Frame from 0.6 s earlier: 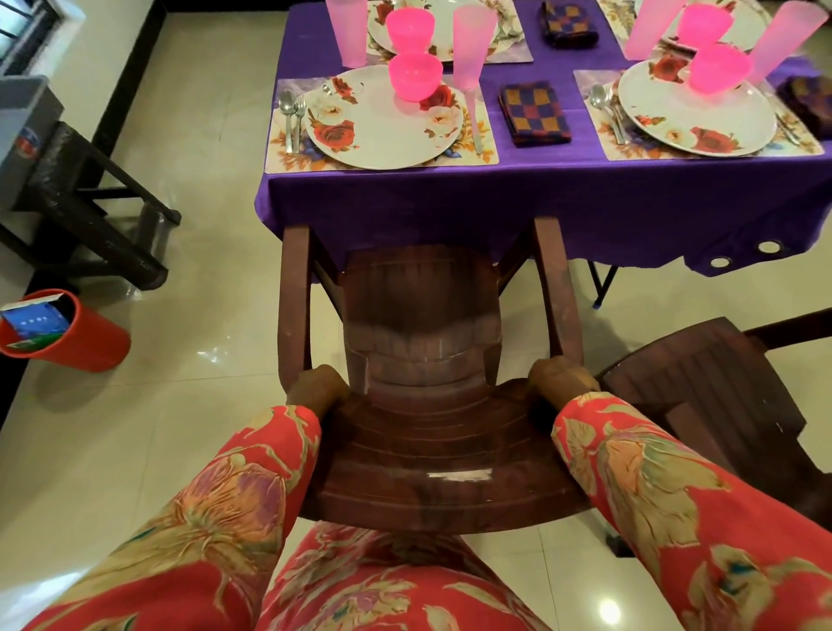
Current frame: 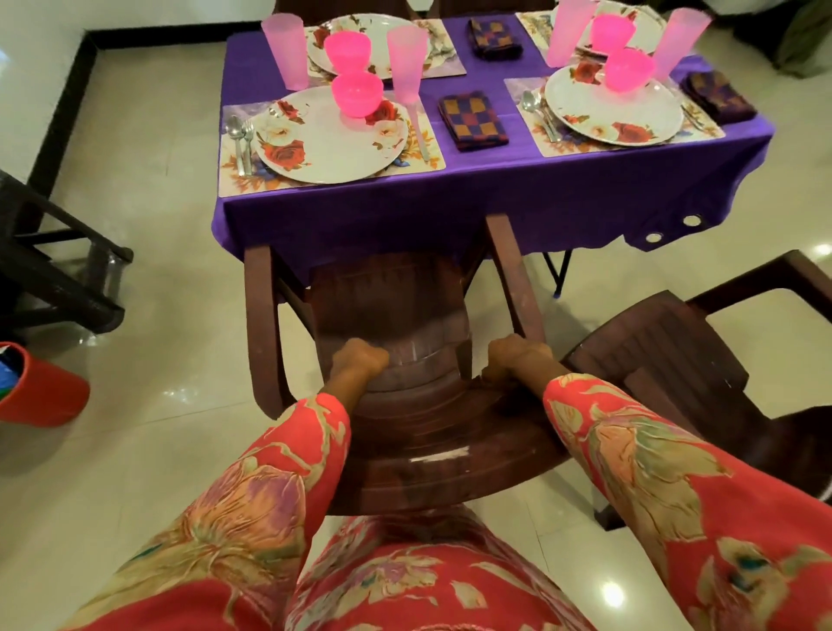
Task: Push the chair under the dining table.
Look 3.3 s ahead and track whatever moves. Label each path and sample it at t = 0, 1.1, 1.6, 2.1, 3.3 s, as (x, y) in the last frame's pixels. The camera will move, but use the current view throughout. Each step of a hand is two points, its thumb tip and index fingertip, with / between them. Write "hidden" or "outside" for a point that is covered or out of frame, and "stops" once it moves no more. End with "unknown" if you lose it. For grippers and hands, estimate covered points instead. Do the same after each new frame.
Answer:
dark brown plastic armchair with white label: (709, 397) (709, 397) (709, 397) (695, 451) (618, 431)
left hand: (379, 353)/(363, 357) (722, 414)/(703, 419) (749, 469)/(726, 469) (713, 477)/(705, 504) (582, 364)/(563, 395)
right hand: (485, 372)/(495, 359) (741, 421)/(733, 411) (777, 427)/(782, 426) (805, 429)/(805, 426) (760, 391)/(759, 386)

